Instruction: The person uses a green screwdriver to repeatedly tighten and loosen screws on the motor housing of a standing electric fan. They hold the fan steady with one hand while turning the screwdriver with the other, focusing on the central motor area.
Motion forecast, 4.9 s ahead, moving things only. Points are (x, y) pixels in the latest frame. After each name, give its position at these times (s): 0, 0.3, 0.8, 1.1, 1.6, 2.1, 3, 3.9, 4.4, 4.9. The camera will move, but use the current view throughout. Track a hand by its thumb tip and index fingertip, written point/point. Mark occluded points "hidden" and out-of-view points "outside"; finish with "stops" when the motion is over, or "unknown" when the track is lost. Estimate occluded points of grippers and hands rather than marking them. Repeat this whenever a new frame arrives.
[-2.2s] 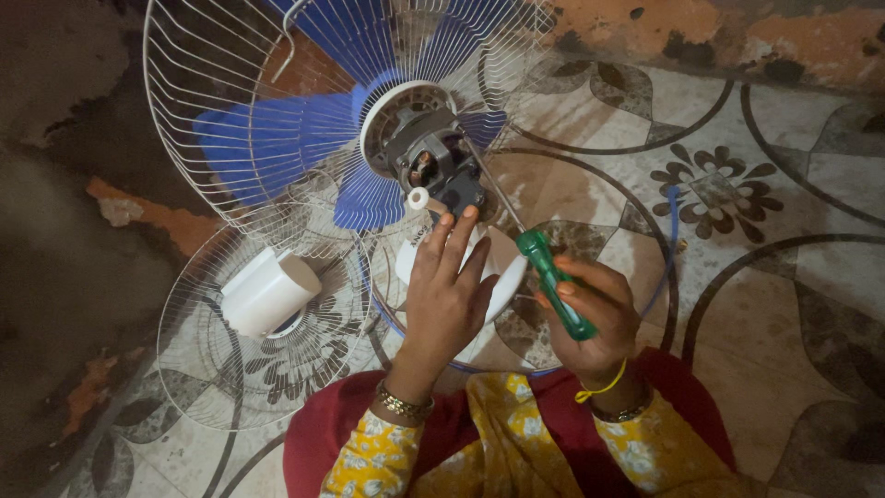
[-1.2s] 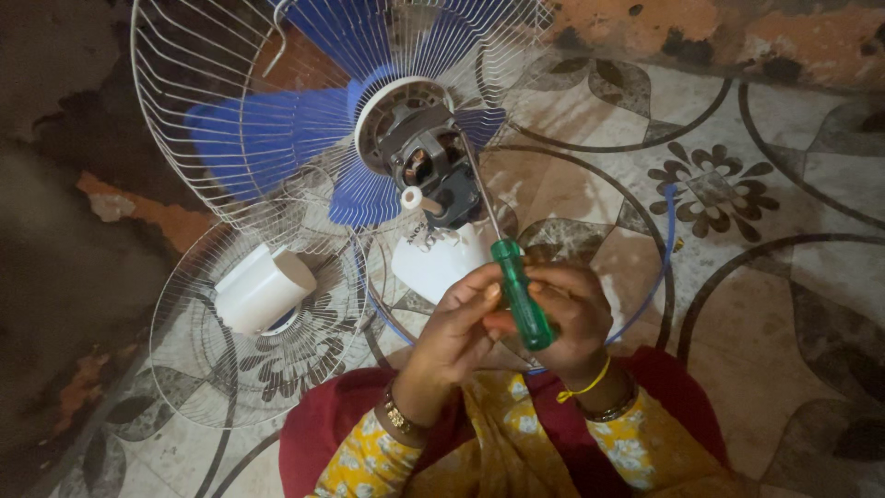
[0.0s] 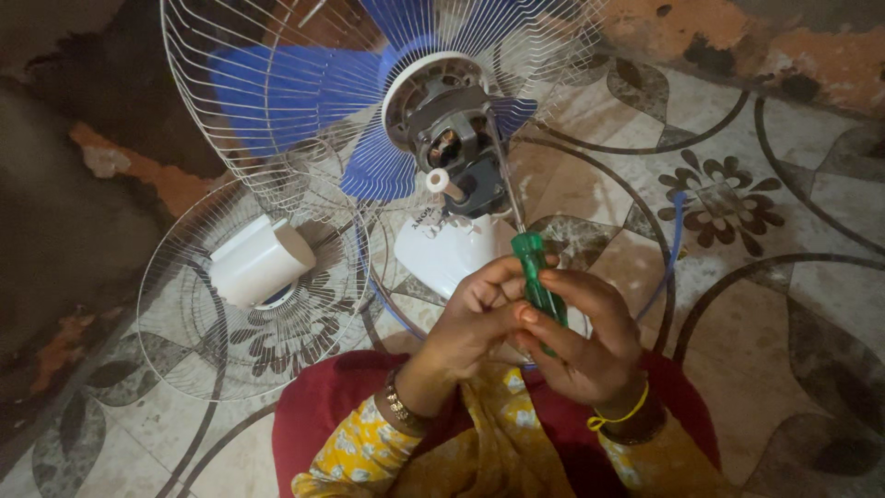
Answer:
green-handled screwdriver: (528, 249) (531, 249) (528, 250) (526, 250) (511, 259) (524, 261) (509, 264) (520, 262) (522, 262) (514, 263)
left hand: (530, 310)/(547, 263) (532, 308)/(552, 261) (528, 304)/(545, 267) (525, 306)/(535, 270) (512, 313)/(519, 279) (511, 298)/(543, 282) (500, 293)/(528, 279) (508, 298)/(539, 269) (510, 300)/(540, 267) (502, 301)/(532, 272)
right hand: (516, 332)/(530, 309) (513, 328)/(528, 306) (510, 336)/(529, 307) (500, 344)/(525, 309) (493, 364)/(517, 321) (507, 375)/(551, 325) (505, 371)/(513, 344) (511, 374)/(538, 338) (509, 368)/(543, 342) (518, 348)/(536, 340)

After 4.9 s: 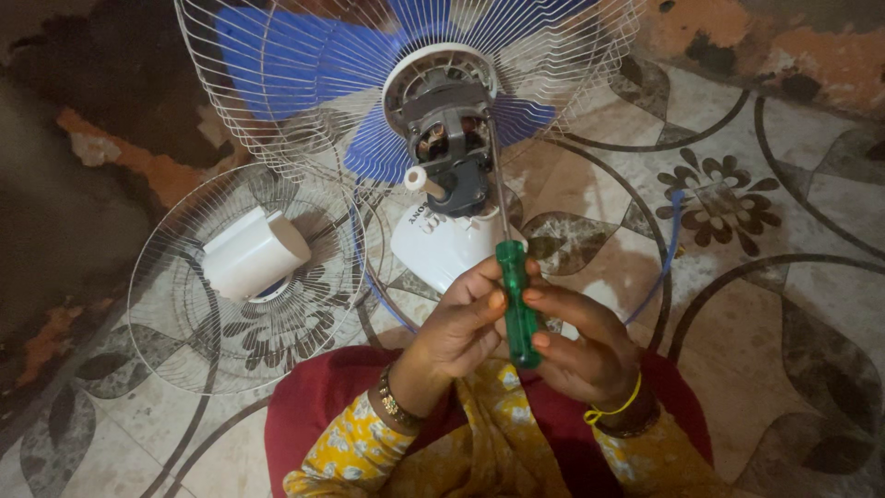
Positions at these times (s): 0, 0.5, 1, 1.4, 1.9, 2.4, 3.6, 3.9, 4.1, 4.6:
left hand: (499, 294)/(530, 266) (511, 300)/(536, 257) (510, 303)/(528, 254) (505, 301)/(520, 254) (507, 299)/(520, 251) (499, 299)/(512, 247) (494, 300)/(509, 250) (491, 291)/(480, 254) (507, 281)/(519, 274) (521, 307)/(540, 291)
right hand: (515, 342)/(534, 334) (509, 371)/(545, 333) (504, 373)/(537, 326) (502, 369)/(525, 331) (510, 369)/(530, 337) (504, 363)/(525, 339) (504, 357)/(519, 337) (508, 357)/(547, 329) (510, 358)/(556, 337) (523, 357)/(561, 353)

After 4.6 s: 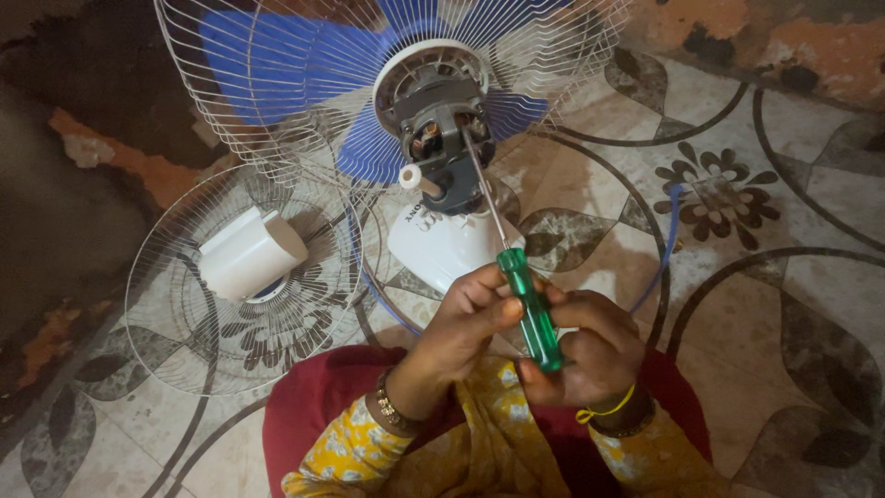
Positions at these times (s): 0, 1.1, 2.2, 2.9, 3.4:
green-handled screwdriver: (513, 264) (514, 255) (543, 239) (582, 229) (535, 254)
left hand: (520, 303)/(539, 286) (514, 287)/(530, 277) (512, 284)/(525, 231) (501, 252)/(487, 193) (479, 248)/(451, 193)
right hand: (522, 352)/(559, 349) (508, 343)/(546, 342) (572, 343)/(576, 297) (604, 275)/(631, 266) (537, 317)/(562, 312)

